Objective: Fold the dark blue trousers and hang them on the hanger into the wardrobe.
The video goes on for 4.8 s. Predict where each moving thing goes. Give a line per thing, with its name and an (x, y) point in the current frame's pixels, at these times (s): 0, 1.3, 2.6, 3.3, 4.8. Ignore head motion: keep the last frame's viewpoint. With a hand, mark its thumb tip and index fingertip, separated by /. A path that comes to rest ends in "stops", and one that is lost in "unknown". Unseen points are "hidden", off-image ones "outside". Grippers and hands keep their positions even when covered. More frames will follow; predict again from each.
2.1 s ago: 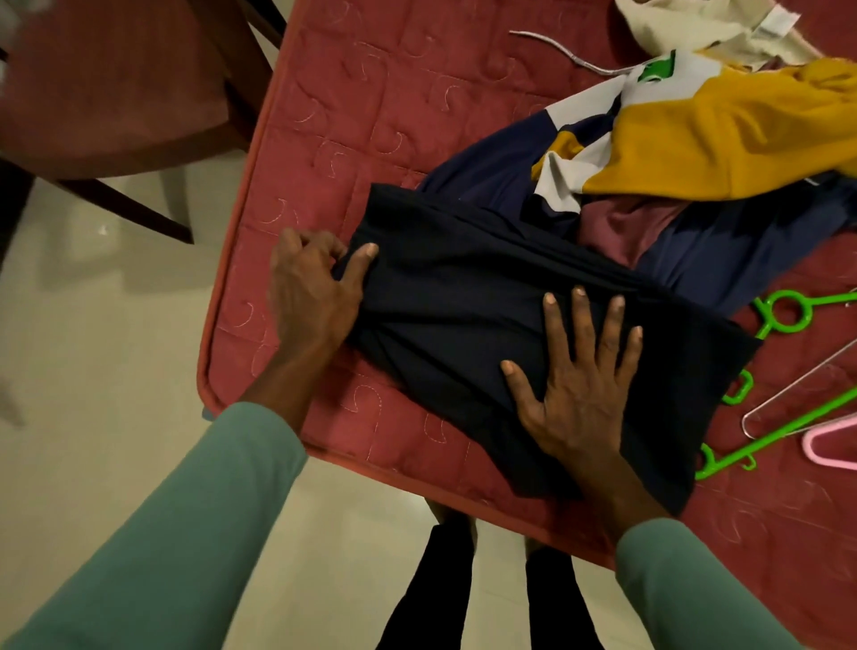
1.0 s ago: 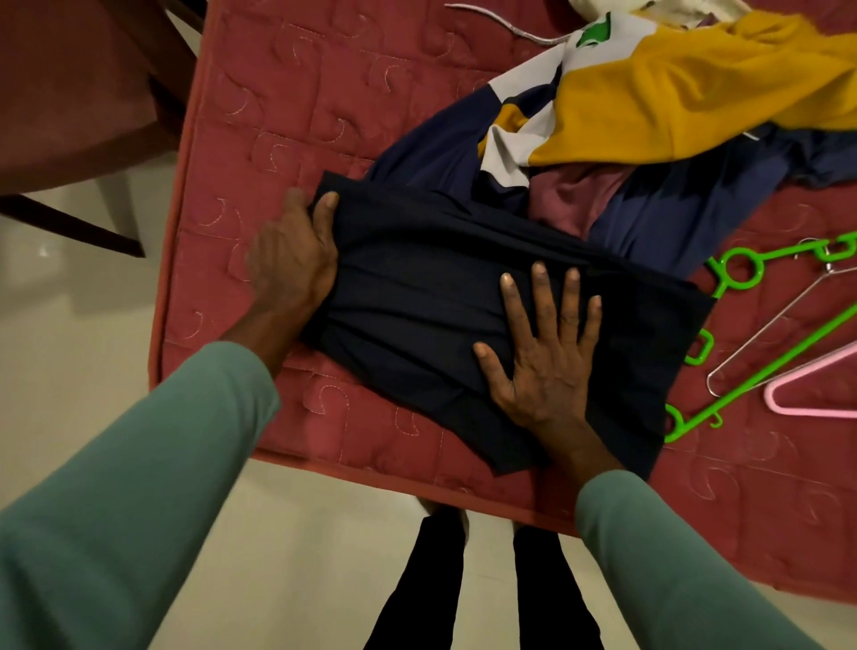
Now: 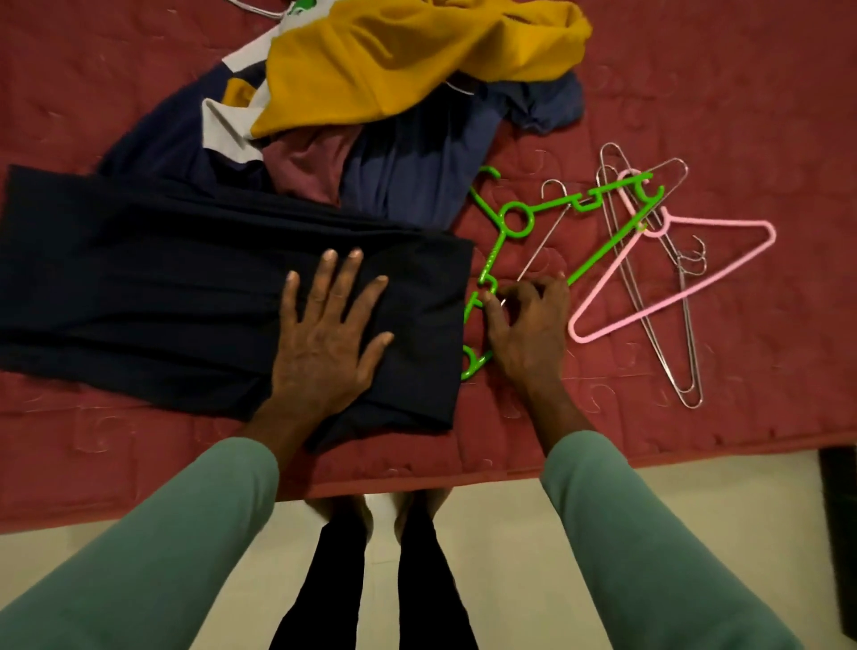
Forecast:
dark blue trousers: (241, 302) (241, 302) (241, 302) (241, 302) (295, 320)
pink plastic hanger: (667, 268) (636, 306) (652, 293) (414, 270) (262, 303)
left hand: (384, 330)/(371, 275) (385, 330)/(371, 273) (544, 255)/(536, 245) (402, 307)/(401, 307) (153, 307)/(135, 305)
right hand: (491, 297)/(509, 291) (566, 387)/(570, 385) (694, 376)/(681, 420) (470, 371)/(471, 397) (418, 314)/(421, 299)

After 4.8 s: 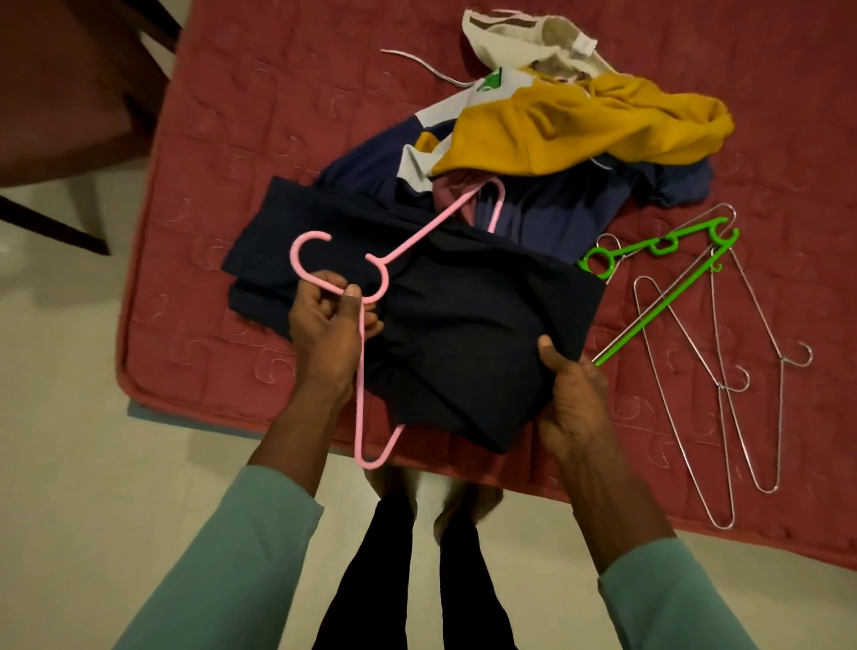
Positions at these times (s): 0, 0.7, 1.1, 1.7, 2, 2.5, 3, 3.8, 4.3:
dark blue trousers: (435, 322) (390, 286) outside hidden hidden hidden hidden hidden hidden
pink plastic hanger: (402, 302) (73, 138) hidden hidden hidden hidden hidden hidden hidden
left hand: (349, 291)/(344, 288) outside unknown
right hand: (532, 339)/(534, 327) (488, 326)/(482, 308) unknown

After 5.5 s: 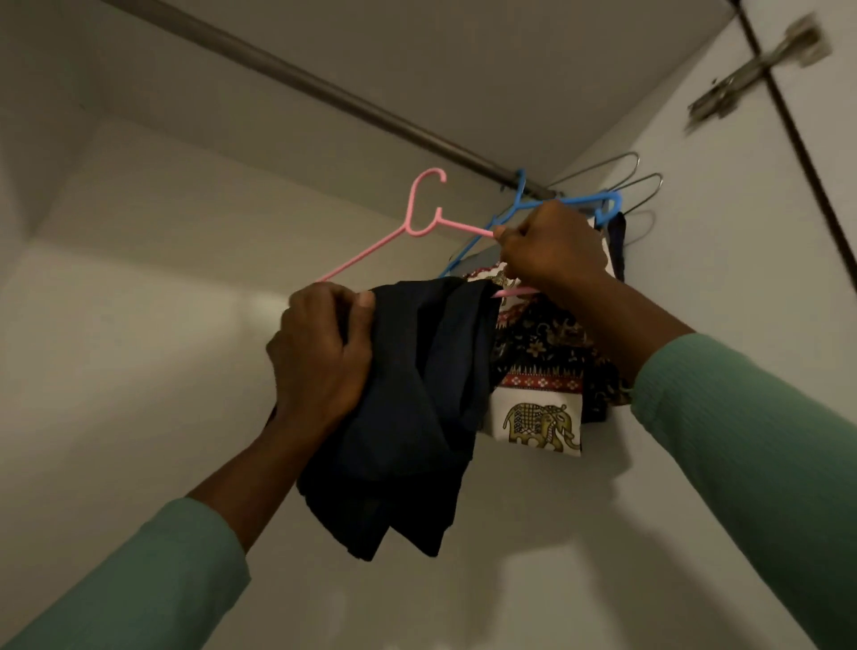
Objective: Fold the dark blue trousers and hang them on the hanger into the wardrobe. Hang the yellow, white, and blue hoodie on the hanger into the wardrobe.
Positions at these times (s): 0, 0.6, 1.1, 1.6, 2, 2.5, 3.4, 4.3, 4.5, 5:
dark blue trousers: (408, 402) (430, 289) (441, 349) (445, 298) (457, 329) (456, 329) hidden hidden hidden hidden
pink plastic hanger: (422, 252) (469, 183) (444, 233) (467, 197) (471, 217) (475, 216) hidden hidden hidden hidden
left hand: (362, 293)/(351, 304) (449, 347)/(449, 284) (462, 405)/(463, 348) (458, 354)/(457, 309) (478, 397)/(478, 344) (452, 422)/(458, 360) unknown
right hand: (493, 221)/(509, 248) (539, 161)/(554, 174) (504, 191)/(525, 197) (524, 154)/(545, 144) (533, 180)/(565, 173) (547, 197)/(564, 166) unknown

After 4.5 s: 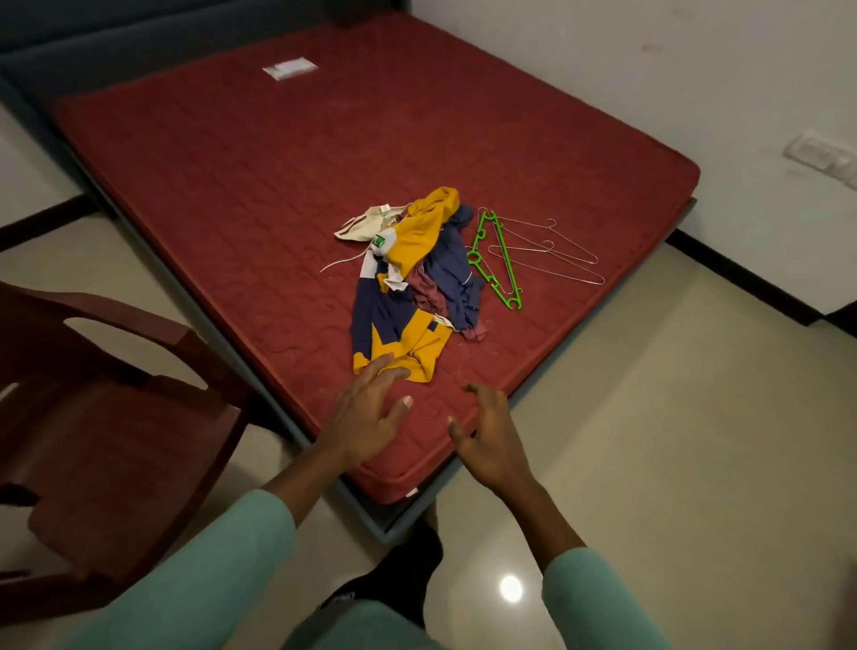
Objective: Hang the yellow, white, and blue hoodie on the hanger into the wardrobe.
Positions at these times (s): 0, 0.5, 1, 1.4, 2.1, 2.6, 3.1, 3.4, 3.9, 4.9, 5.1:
yellow, white and blue hoodie: (402, 281) (402, 281) (402, 281) (406, 274) (412, 243) (436, 179) (433, 157) (472, 142) (646, 177) (456, 303) (456, 303)
left hand: (412, 391)/(411, 372) (422, 288)/(416, 276) (433, 236)/(414, 224) (445, 265)/(421, 252) (442, 227)/(430, 228) (428, 140)/(417, 136) outside/(413, 12) outside/(455, 33) (619, 121)/(596, 136) (409, 285)/(381, 269) (445, 263)/(428, 244)
right hand: (451, 415)/(465, 381) (469, 291)/(474, 275) (442, 219)/(447, 222) (427, 226)/(432, 229) (439, 177)/(422, 190) (436, 83)/(422, 105) (461, 97)/(468, 88) (520, 20)/(518, 25) (685, 36)/(653, 72) (458, 254)/(459, 260) (483, 235)/(482, 240)

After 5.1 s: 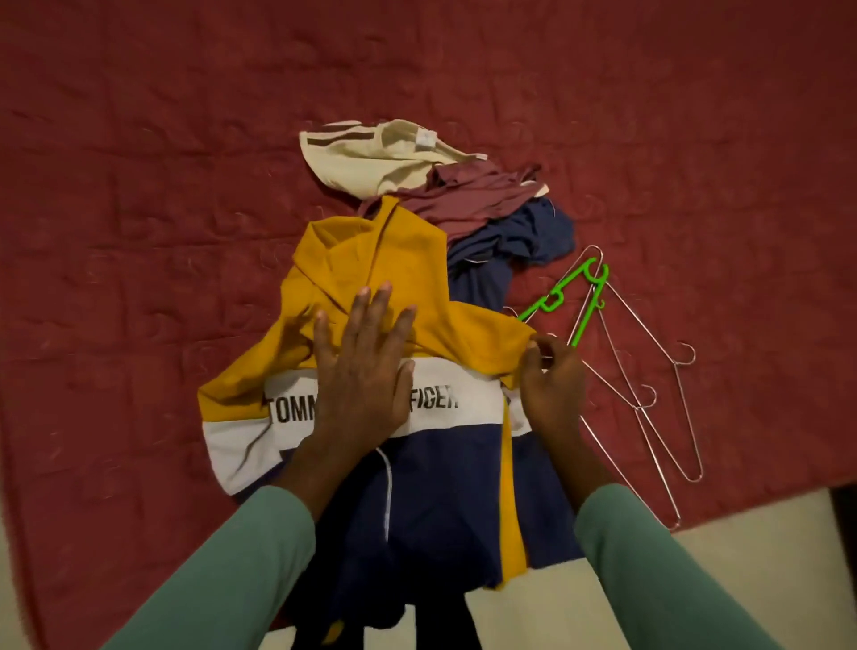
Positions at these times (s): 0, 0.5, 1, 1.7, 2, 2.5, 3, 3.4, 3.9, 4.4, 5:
yellow, white and blue hoodie: (399, 415) (399, 415) (399, 415) (399, 415) (399, 415) (397, 411) (394, 407) (398, 415) (408, 421) (426, 430) (423, 432)
green plastic hanger: (569, 302) (569, 302) (584, 271) (351, 254) (362, 287) (303, 250) (243, 212) (314, 227) (322, 277) (349, 291) (338, 315)
left hand: (409, 362)/(405, 305) (468, 379)/(447, 319) (461, 341)/(410, 291) (306, 353)/(341, 364) (334, 364)/(363, 368) unknown
right hand: (533, 343)/(530, 340) (570, 334)/(573, 340) (582, 263)/(567, 231) (443, 313)/(450, 295) (425, 302)/(397, 305) unknown

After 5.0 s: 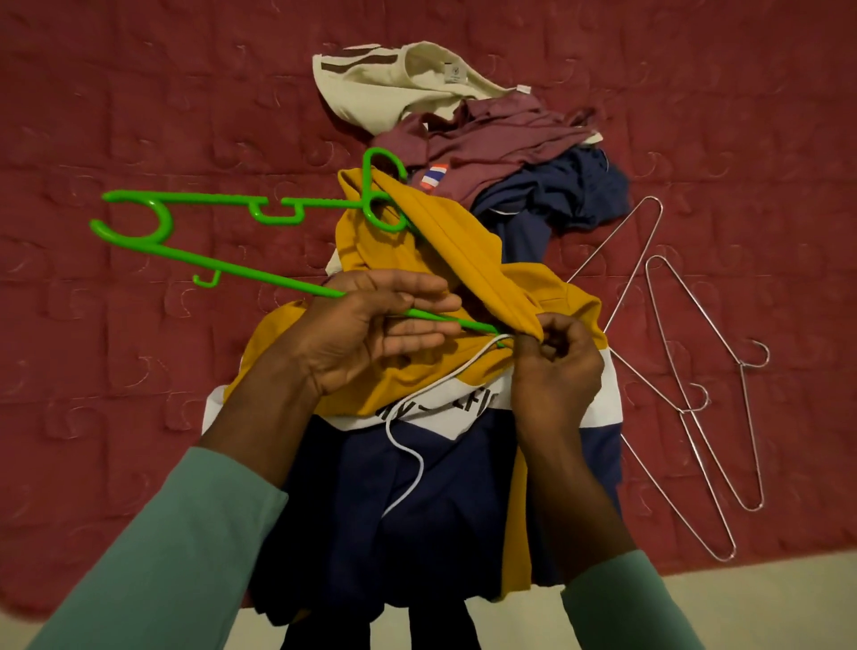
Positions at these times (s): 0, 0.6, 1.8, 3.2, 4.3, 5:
yellow, white and blue hoodie: (422, 409) (423, 412) (463, 412) (454, 414) (454, 414) (431, 420)
green plastic hanger: (321, 248) (253, 271) (558, 116) (563, 168) (578, 125) (578, 125)
silver wire hanger: (613, 261) (613, 261) (613, 261) (525, 241) (563, 251) (437, 302)
left hand: (407, 305)/(440, 295) (321, 276)/(355, 257) (638, 150)/(625, 148) (494, 189)/(487, 205) (527, 345)/(520, 330) (365, 405)/(358, 342)
right hand: (524, 328)/(535, 319) (518, 337)/(502, 343) (494, 347)/(486, 359) (559, 237)/(544, 231) (609, 230)/(584, 210) (585, 292)/(577, 286)

